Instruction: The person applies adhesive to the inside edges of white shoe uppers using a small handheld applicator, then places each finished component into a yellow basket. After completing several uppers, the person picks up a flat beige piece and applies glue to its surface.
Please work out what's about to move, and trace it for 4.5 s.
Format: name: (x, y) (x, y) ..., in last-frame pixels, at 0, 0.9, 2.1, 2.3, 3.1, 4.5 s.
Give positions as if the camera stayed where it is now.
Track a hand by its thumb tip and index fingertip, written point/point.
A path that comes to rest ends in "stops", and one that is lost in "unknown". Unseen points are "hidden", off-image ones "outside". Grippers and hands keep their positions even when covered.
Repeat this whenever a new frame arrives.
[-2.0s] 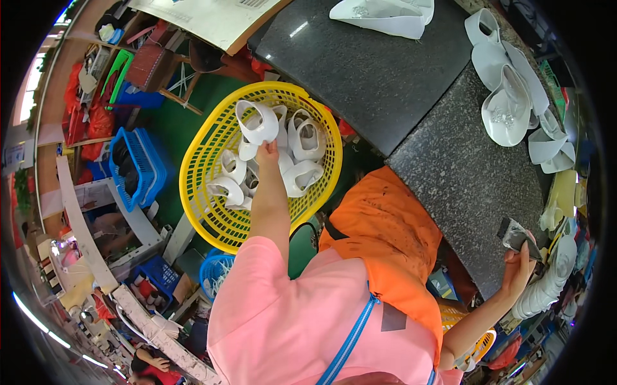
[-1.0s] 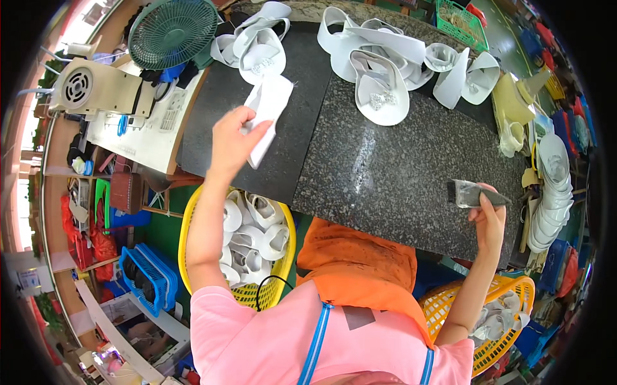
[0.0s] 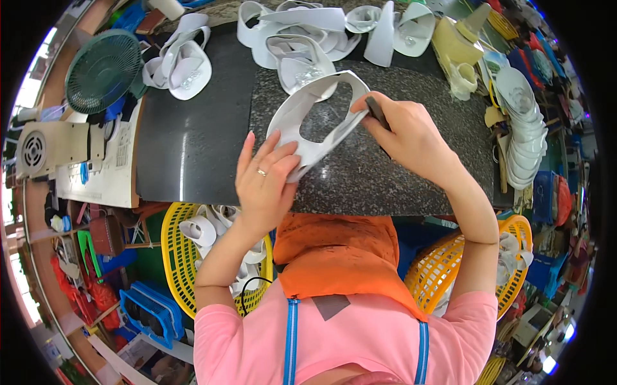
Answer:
white shoe upper: (310, 123) (354, 104) (349, 115) (346, 111) (327, 110) (254, 116)
dark glue brush: (376, 112) (471, 73) (390, 117) (394, 113) (409, 97) (462, 61)
left hand: (297, 170)/(295, 156) (350, 133)/(353, 126) (338, 154)/(345, 145) (343, 149)/(349, 140) (297, 118)/(296, 110) (223, 152)/(224, 133)
right hand: (367, 119)/(367, 108) (474, 77)/(476, 69) (391, 127)/(377, 123) (381, 100)/(375, 97) (404, 104)/(402, 87) (364, 130)/(358, 120)

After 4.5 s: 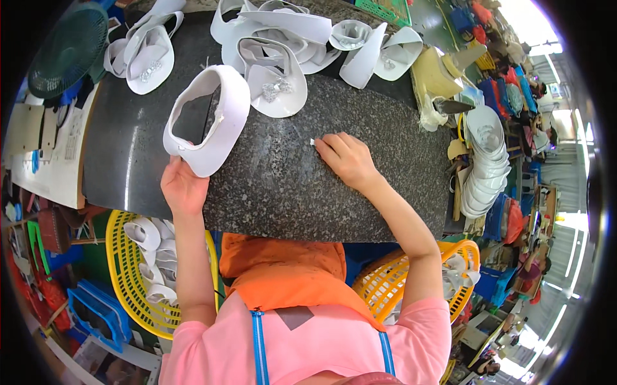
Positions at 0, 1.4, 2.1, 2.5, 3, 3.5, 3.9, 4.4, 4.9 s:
white shoe upper: (210, 120) (276, 150) (273, 149) (282, 152) (252, 135) (281, 132) (288, 131) (308, 139) (273, 159)
dark glue brush: (451, 107) (451, 107) (451, 107) (451, 107) (451, 106) (461, 109) (383, 175) (360, 165) (324, 179)
tiny white fabric tab: (312, 142) (293, 162) (282, 170) (288, 175) (230, 170) (260, 161) (279, 155) hidden hidden
left hand: (173, 162)/(177, 140) (261, 198)/(250, 183) (250, 196)/(245, 170) (254, 199)/(250, 166) (213, 197)/(209, 161) (240, 177)/(236, 142) (257, 170)/(253, 140) (256, 183)/(252, 173) (226, 176)/(225, 165)
right hand: (325, 152)/(321, 142) (301, 166)/(303, 161) (300, 198)/(298, 166) (302, 212)/(291, 184) (465, 109)/(470, 118) (453, 127)/(459, 117) (381, 181)/(383, 163) (361, 168)/(356, 149) (321, 184)/(317, 169)

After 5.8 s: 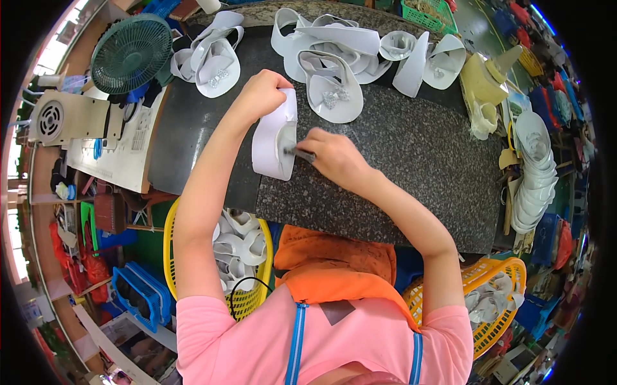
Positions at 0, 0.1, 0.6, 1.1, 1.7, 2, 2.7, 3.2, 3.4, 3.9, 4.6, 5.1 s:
white shoe upper: (275, 137) (277, 137) (245, 118) (258, 152) (279, 166) (259, 172) (203, 200) (211, 202) (213, 203) (186, 221) (220, 229) (223, 226)
dark glue brush: (302, 154) (299, 143) (396, 140) (295, 182) (319, 166) (350, 153) (220, 217) (227, 206) (232, 204) (233, 195) (364, 183) (385, 193)
left hand: (278, 97)/(289, 88) (279, 96)/(290, 88) (228, 118)/(229, 96) (229, 169)/(224, 155) (259, 195)/(256, 186) (236, 201)/(227, 190) (198, 234)/(190, 226) (209, 235)/(204, 226) (208, 235)/(203, 225) (169, 248)/(159, 237) (224, 249)/(219, 246) (231, 250)/(232, 246)
right hand: (308, 159)/(301, 148) (309, 147)/(301, 136) (396, 141)/(398, 119) (304, 185)/(294, 166) (324, 164)/(318, 147) (358, 152)/(364, 125) (234, 206)/(218, 200) (246, 198)/(226, 195) (247, 196)/(230, 192) (243, 190)/(231, 186) (358, 168)/(369, 170) (379, 176)/(389, 181)

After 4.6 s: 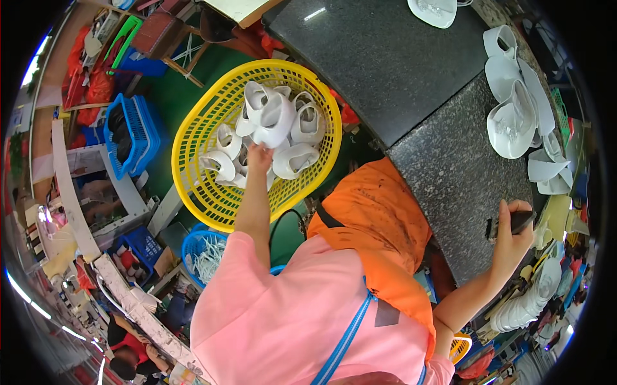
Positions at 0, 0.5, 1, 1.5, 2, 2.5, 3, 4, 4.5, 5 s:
white shoe upper: (274, 119) (273, 118) (285, 128) hidden hidden hidden hidden hidden hidden hidden
dark glue brush: (511, 223) (508, 239) (507, 248) (510, 260) (546, 266) (550, 247) stops
white shoe upper with sparkly bow: (512, 120) (512, 120) (512, 120) (512, 120) (511, 117) (464, 92) (447, 88) (458, 67) stops
flat beige crescent piece: hidden hidden hidden hidden hidden hidden (527, 279) (471, 190) (459, 222) (453, 198)
left hand: (263, 141)/(259, 134) (263, 145)/(266, 143) (286, 155)/(286, 159) (451, 118)/(470, 96) (507, 121)/(510, 111) (455, 96)/(460, 88) (446, 81)/(445, 79) (458, 64)/(456, 57) stops
right hand: (504, 204)/(508, 213) (503, 219)/(505, 228) (502, 229)/(505, 237) (516, 245)/(512, 247) (547, 265)/(548, 265) (523, 280)/(519, 286) (520, 284)/(523, 283) (479, 178)/(482, 184) (486, 201)/(487, 201) (473, 187)/(475, 193)

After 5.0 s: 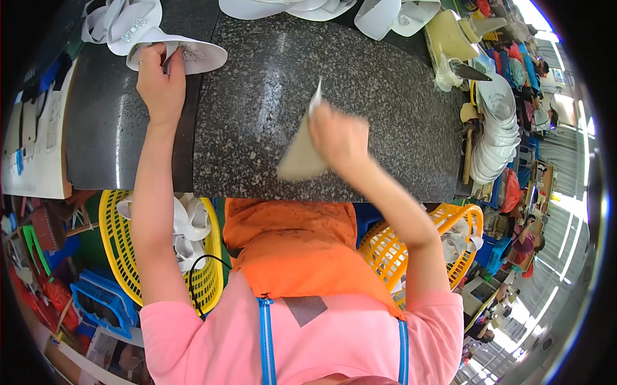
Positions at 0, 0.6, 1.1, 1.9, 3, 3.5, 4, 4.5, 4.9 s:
white shoe upper with sparkly bow: (179, 54) (183, 51) (176, 50) (216, 20) stops
flat beige crescent piece: (305, 146) (276, 192) (269, 48) (312, 84) (245, 142) (359, 58) (440, 133) (448, 128) (452, 143)
left hand: (179, 48)/(168, 48) (183, 47)/(171, 48) (176, 44)/(163, 46) (286, 122)/(272, 121) (152, 102)/(154, 89) (147, 108)/(145, 95) (155, 110)/(152, 104) (223, 95)/(268, 59) (362, 182)/(334, 107)
right hand: (315, 115)/(324, 117) (282, 173)/(288, 173) (283, 33)/(278, 41) (338, 55)/(317, 56) (249, 115)/(251, 110) (377, 48)/(382, 47) (451, 121)/(461, 121) (435, 130)/(451, 119) (343, 113)/(332, 112)

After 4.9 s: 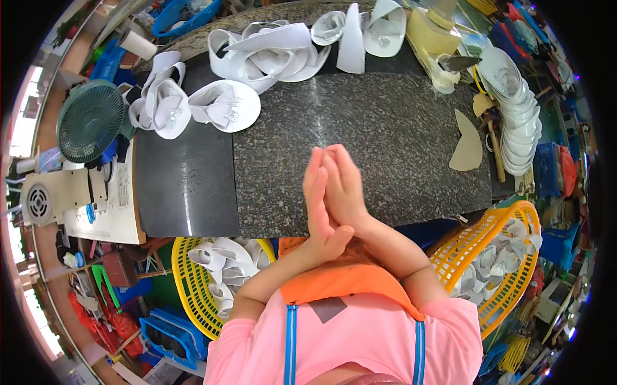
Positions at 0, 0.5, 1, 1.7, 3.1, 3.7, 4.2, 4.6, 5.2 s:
left hand: (341, 209)/(315, 156) (391, 243)/(365, 176) (322, 200)/(326, 146) (392, 246)/(382, 184) (351, 212)/(375, 185) (351, 228)/(371, 198) (361, 223)/(365, 198) (362, 226)/(358, 212) (228, 112)/(215, 100)
right hand: (328, 157)/(322, 158) (370, 152)/(351, 157) (396, 129)/(376, 147) (399, 150)/(375, 169) (375, 160)/(370, 168) (393, 161)/(389, 179) (369, 174)/(365, 167) (384, 154)/(376, 168) (399, 176)/(403, 178)

